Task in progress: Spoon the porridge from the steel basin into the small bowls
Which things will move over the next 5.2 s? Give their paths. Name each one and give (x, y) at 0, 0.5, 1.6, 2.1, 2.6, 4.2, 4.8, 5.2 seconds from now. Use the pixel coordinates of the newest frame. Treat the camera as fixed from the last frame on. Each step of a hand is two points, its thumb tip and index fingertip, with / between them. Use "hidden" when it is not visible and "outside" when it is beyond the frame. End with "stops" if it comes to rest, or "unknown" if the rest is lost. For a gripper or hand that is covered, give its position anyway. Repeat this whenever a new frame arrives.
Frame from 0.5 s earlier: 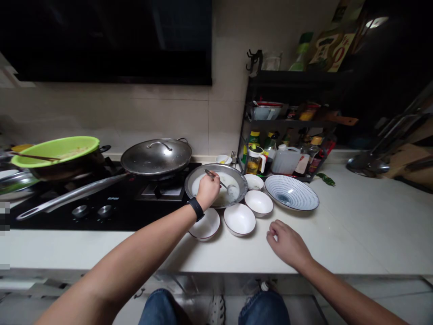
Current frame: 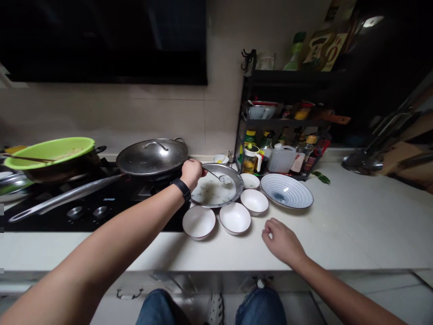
long-handled steel spoon: (208, 172) (226, 162) (212, 178) (210, 178) (227, 161) (213, 179) (219, 160) (233, 165)
left hand: (202, 163)/(201, 162) (221, 155)/(222, 154) (208, 172)/(208, 174) (201, 172)/(199, 170) (222, 156)/(221, 154) (207, 172)/(205, 171) (212, 155)/(211, 152) (228, 157)/(228, 156)

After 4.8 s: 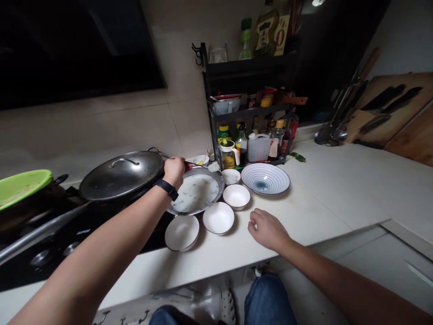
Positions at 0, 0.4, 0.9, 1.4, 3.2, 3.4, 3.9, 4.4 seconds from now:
long-handled steel spoon: (194, 163) (210, 164) (227, 174) (189, 172) hidden (222, 165) (193, 166) (191, 188)
left hand: (185, 160)/(183, 157) (203, 158)/(203, 157) (226, 180)/(228, 183) (184, 167)/(184, 170) unknown

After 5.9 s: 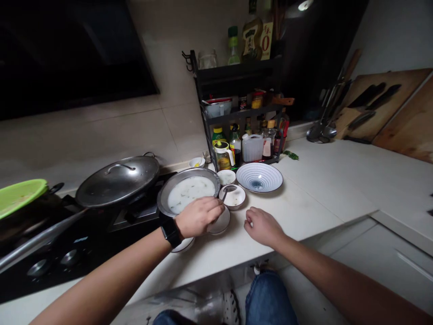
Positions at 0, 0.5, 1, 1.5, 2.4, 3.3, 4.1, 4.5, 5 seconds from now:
long-handled steel spoon: (225, 195) (180, 186) (181, 197) (178, 193) (202, 182) (176, 183) (186, 195) (182, 190) (191, 179)
left hand: (217, 211)/(224, 211) (176, 181)/(177, 185) (176, 189)/(174, 193) (168, 187)/(165, 186) (194, 175)/(190, 176) (173, 183)/(177, 184) (179, 188)/(179, 191) (174, 184)/(171, 184) (183, 173)/(179, 173)

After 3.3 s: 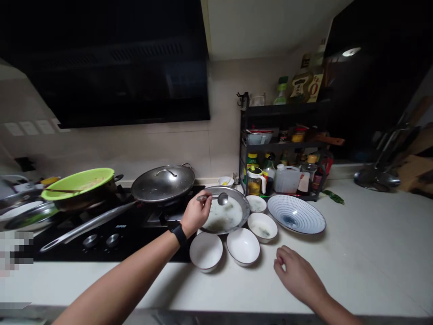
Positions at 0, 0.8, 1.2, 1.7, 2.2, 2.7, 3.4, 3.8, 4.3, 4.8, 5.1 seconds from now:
long-handled steel spoon: (213, 198) (216, 212) (214, 206) (226, 198) (253, 214) (221, 198) (220, 207) (218, 203) (234, 203) (257, 225) (237, 206)
left hand: (211, 197)/(213, 199) (211, 203)/(211, 206) (208, 198)/(206, 197) (220, 190)/(216, 189) (252, 214)/(252, 217) (219, 196)/(220, 197) (215, 200)/(215, 201) (211, 196)/(209, 195) (227, 194)/(224, 194) (256, 239)/(259, 242) (234, 208)/(237, 206)

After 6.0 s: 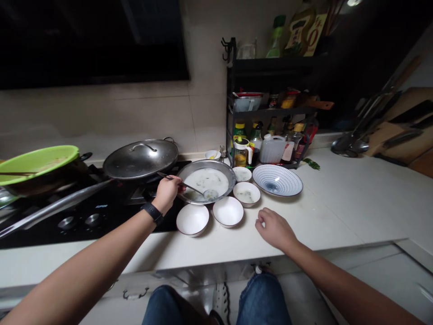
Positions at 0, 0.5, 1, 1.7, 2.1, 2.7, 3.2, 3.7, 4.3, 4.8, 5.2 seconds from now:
long-handled steel spoon: (189, 187) (190, 178) (204, 184) (215, 215) (191, 178) (193, 186) (189, 177) (202, 197) (212, 191) (204, 183) (202, 182)
left hand: (182, 180)/(180, 179) (180, 170)/(178, 169) (190, 174)/(188, 173) (207, 231)/(214, 233) (188, 178)/(189, 182) (185, 180)/(183, 179) (179, 170)/(176, 168) (194, 188)/(191, 188) (204, 204)/(207, 200) (201, 176)/(201, 179) (195, 175)/(191, 174)

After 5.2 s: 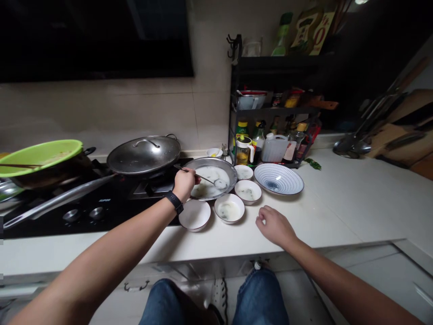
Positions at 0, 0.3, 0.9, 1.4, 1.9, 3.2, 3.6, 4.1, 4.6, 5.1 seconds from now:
long-handled steel spoon: (204, 179) (202, 173) (225, 170) (245, 193) (203, 170) (223, 171) (244, 186) (209, 161) (202, 175) (202, 173)
left hand: (197, 171)/(193, 170) (194, 165)/(191, 164) (219, 164)/(216, 162) (242, 202)/(246, 205) (200, 165)/(202, 168) (217, 163)/(214, 162) (240, 195)/(243, 197) (205, 158)/(206, 162) (199, 169)/(199, 171) (194, 166)/(191, 164)

